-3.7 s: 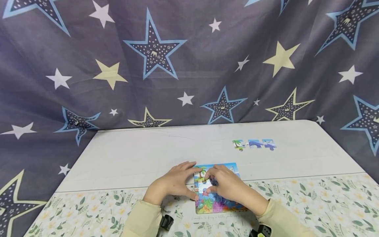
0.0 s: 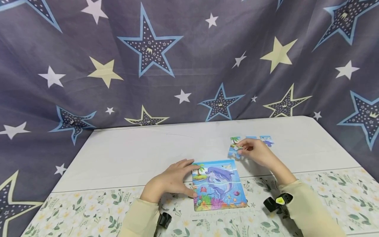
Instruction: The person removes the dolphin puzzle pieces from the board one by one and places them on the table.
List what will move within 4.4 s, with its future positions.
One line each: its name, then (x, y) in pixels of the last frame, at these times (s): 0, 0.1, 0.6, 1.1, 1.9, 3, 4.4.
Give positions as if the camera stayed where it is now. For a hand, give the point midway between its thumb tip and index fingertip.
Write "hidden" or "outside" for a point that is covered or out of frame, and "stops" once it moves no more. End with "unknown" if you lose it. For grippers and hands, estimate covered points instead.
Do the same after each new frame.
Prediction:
right hand: (233, 149) (234, 148) (238, 146) (239, 146) (238, 149) (226, 152) (211, 177)

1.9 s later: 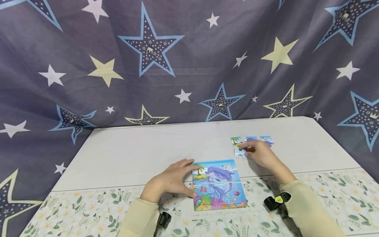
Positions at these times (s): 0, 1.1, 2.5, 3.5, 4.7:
right hand: (239, 149) (226, 152) (211, 177) (212, 177) (214, 169)

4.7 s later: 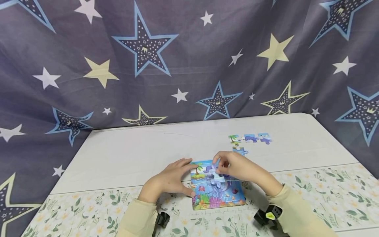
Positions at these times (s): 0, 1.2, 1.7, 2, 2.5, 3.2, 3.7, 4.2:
puzzle piece with dolphin belly: (217, 178) (239, 153) (245, 149) (249, 148) (254, 148) (259, 151) stops
right hand: (212, 168) (235, 144) (242, 139) (246, 138) (250, 138) (253, 142) stops

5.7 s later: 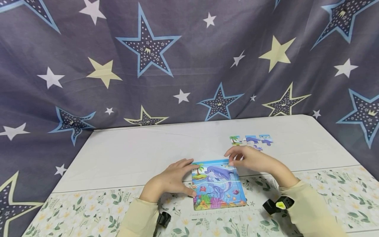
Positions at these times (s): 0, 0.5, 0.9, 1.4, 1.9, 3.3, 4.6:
blue puzzle piece with sea waves: (232, 178) (232, 178) (229, 178) (228, 178) (227, 179) (226, 178) (241, 156)
right hand: (223, 160) (220, 172) (221, 177) (220, 179) (220, 180) (221, 179) (235, 155)

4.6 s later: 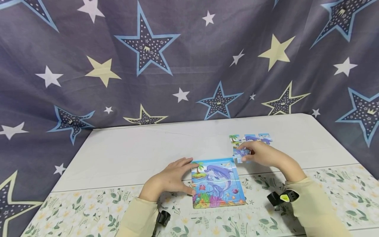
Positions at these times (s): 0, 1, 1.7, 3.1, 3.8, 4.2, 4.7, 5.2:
blue puzzle piece with sea waves: (240, 155) (260, 148) (271, 146) (273, 150) hidden hidden (273, 150) (273, 150)
right hand: (234, 154) (255, 142) (266, 142) (269, 144) (247, 141) (233, 145) (219, 153) (211, 162)

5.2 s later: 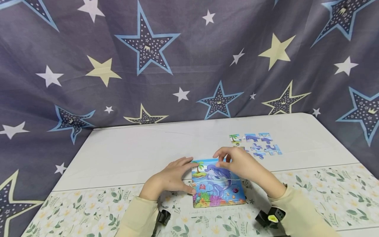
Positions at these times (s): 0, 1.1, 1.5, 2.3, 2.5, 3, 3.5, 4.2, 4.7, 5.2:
puzzle piece with seaweed and red fish: (203, 197) (203, 197) (202, 196) (202, 194) (203, 194) (203, 193) (203, 194) (213, 180) (226, 169) (235, 161)
right hand: (211, 162) (198, 184) (197, 187) (198, 189) (199, 188) (200, 183) (200, 183) (209, 170) (221, 160) (230, 152)

